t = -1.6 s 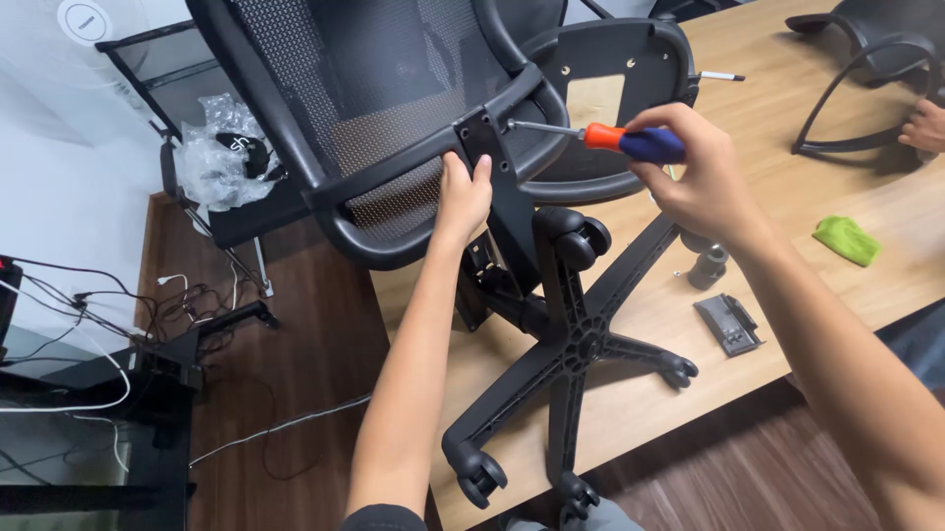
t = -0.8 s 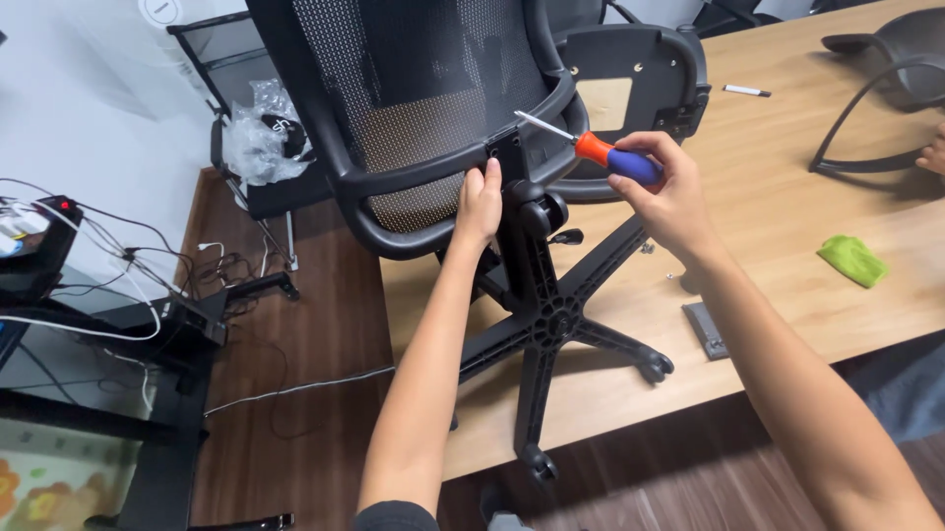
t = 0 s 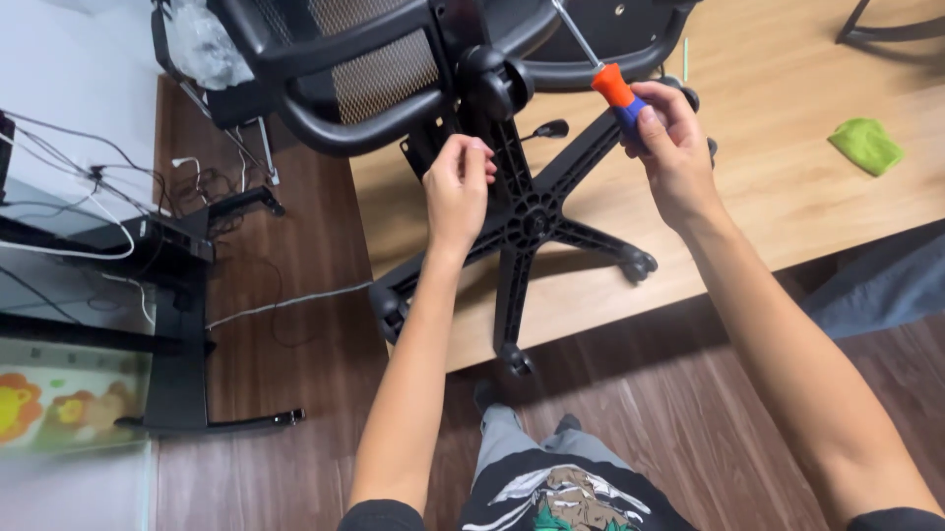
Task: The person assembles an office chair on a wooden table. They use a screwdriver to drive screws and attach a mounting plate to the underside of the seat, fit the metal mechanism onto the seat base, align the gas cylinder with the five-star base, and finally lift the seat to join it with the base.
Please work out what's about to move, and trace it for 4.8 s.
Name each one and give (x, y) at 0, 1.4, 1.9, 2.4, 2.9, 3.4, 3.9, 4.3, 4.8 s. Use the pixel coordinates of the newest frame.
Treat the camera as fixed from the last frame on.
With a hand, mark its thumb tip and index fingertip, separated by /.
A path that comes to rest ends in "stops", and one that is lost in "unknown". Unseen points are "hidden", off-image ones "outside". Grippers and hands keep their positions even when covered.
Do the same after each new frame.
screwdriver with orange and blue handle: (611, 86) (478, 294) (468, 321) hidden hidden hidden hidden (447, 360) (439, 344)
left hand: (477, 141)/(489, 154) (488, 306)/(480, 288) (470, 320)/(467, 314) (476, 310)/(469, 297) (476, 310)/(471, 297) (469, 312)/(466, 298) (451, 328)/(447, 309) (459, 368)/(448, 361) (446, 372)/(438, 366)
right hand: (645, 111)/(634, 90) (537, 261)/(529, 263) (521, 308)/(522, 284) (497, 308)/(498, 297) (488, 310)/(485, 279) (487, 357)/(491, 344) (502, 304)/(516, 269) (478, 379)/(468, 348) (543, 328)/(571, 324)

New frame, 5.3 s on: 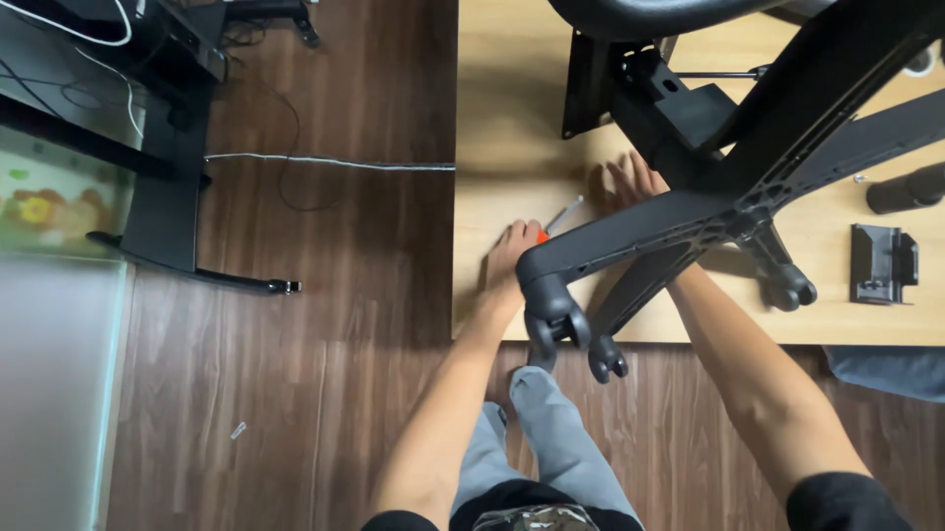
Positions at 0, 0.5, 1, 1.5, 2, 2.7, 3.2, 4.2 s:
screwdriver with orange and blue handle: (542, 236) (537, 214) (609, 264) (705, 329) (771, 236) (778, 252) outside outside
left hand: (544, 249)/(538, 234) (543, 217)/(533, 211) (555, 256)/(547, 252) (724, 334)/(714, 324) (792, 239)/(774, 239) (798, 258)/(782, 255) outside outside
right hand: (618, 188)/(615, 159) (581, 156)/(583, 135) (636, 255)/(630, 249) (808, 227)/(808, 217) (786, 198)/(780, 194) (853, 253)/(849, 243) outside outside

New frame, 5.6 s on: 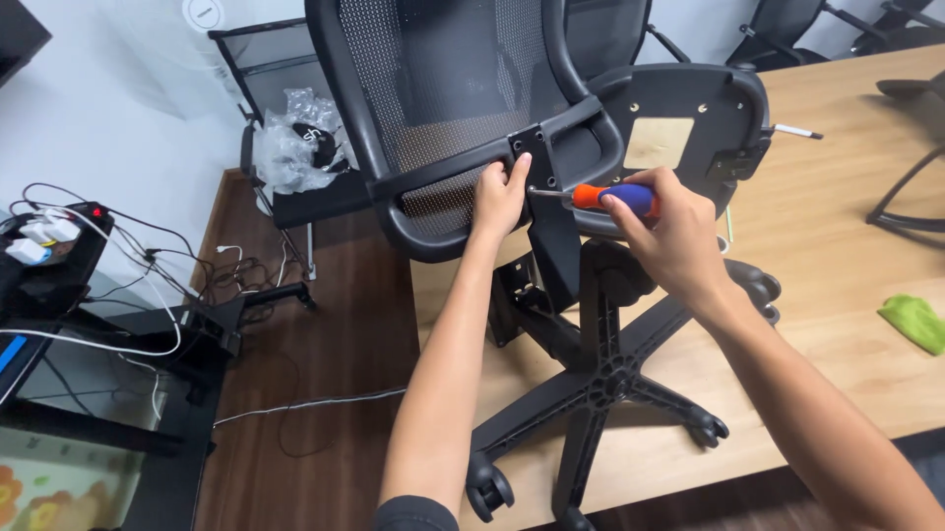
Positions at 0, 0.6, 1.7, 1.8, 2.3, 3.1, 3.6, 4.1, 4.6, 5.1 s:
screwdriver with orange and blue handle: (589, 196) (579, 198) (565, 193) (563, 193) (568, 188) (559, 191) (559, 194) (562, 195) (564, 193) (570, 183)
right hand: (605, 202)/(629, 185) (593, 179)/(628, 188) (582, 219)/(581, 191) (613, 214)/(579, 195) (585, 200)/(599, 166) (584, 214)/(568, 185) (579, 213)/(572, 177) (583, 213)/(582, 181) (578, 206)/(580, 170) (588, 190)/(597, 165)

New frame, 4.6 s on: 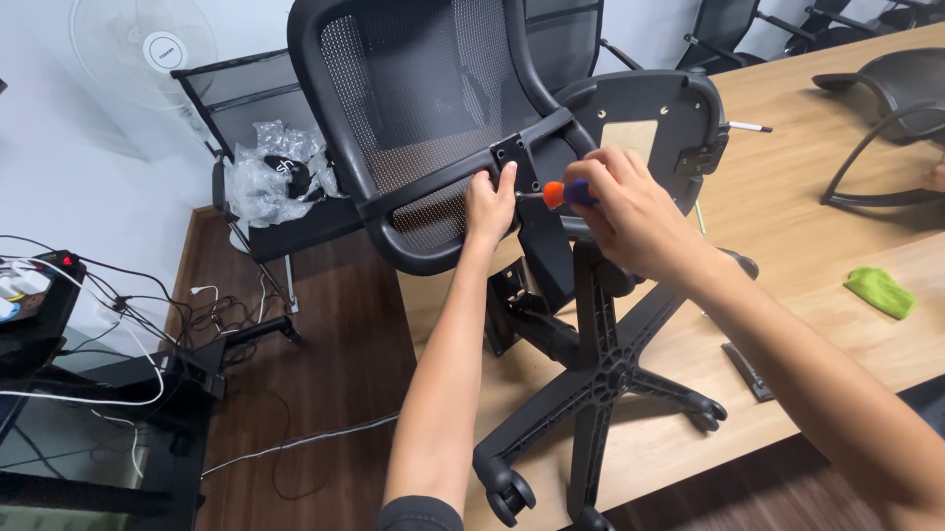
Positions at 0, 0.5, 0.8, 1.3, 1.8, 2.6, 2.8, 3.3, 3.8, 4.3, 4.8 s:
right hand: (571, 204)/(570, 170) (577, 190)/(583, 165) (584, 204)/(568, 172) (576, 194)/(586, 172) (569, 196)/(584, 153) (574, 192)/(596, 154) (577, 192)/(597, 182) (571, 204)/(583, 158) (574, 199)/(595, 192) (574, 180)/(593, 154) (576, 195)/(591, 158)

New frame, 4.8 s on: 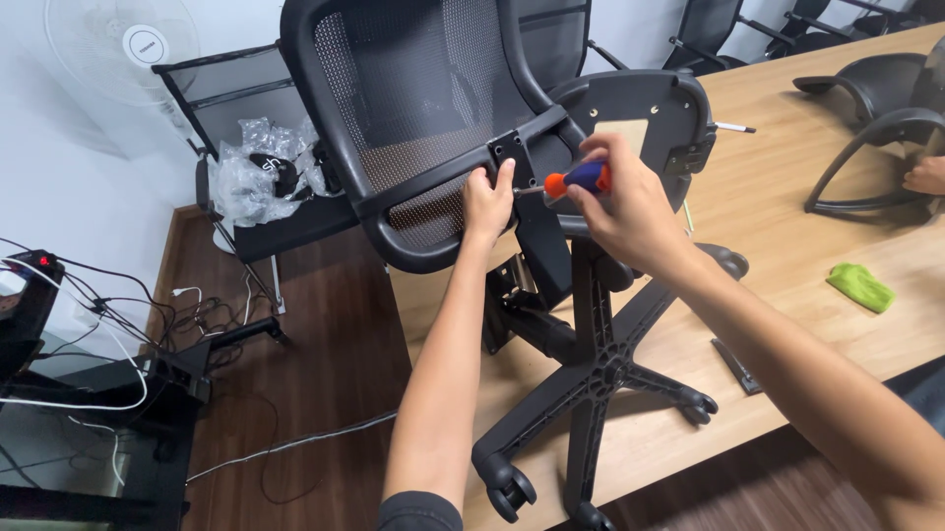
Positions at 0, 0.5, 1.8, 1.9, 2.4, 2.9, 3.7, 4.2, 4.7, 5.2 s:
right hand: (569, 191)/(584, 154) (575, 199)/(585, 156) (611, 201)/(564, 177) (585, 197)/(568, 165) (568, 195)/(584, 173) (573, 183)/(588, 168) (556, 197)/(566, 164) (556, 198)/(569, 159) (555, 209)/(554, 179) (571, 206)/(560, 185)

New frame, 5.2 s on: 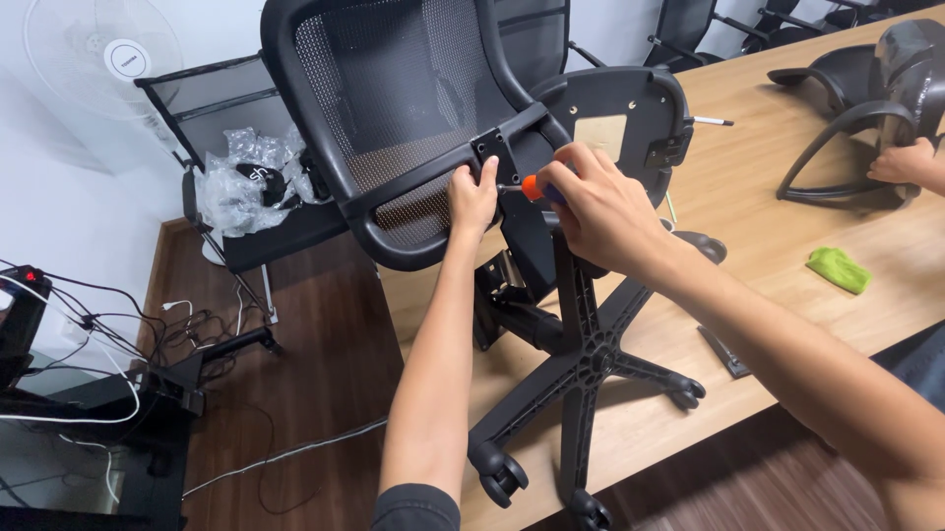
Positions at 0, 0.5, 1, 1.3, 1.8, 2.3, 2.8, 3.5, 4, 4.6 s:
right hand: (554, 203)/(542, 182) (541, 200)/(550, 174) (538, 201)/(558, 184) (573, 204)/(543, 181) (559, 201)/(551, 175) (544, 197)/(549, 168) (535, 200)/(541, 161) (551, 183)/(564, 170) (549, 191)/(545, 153) (549, 180)/(557, 134)

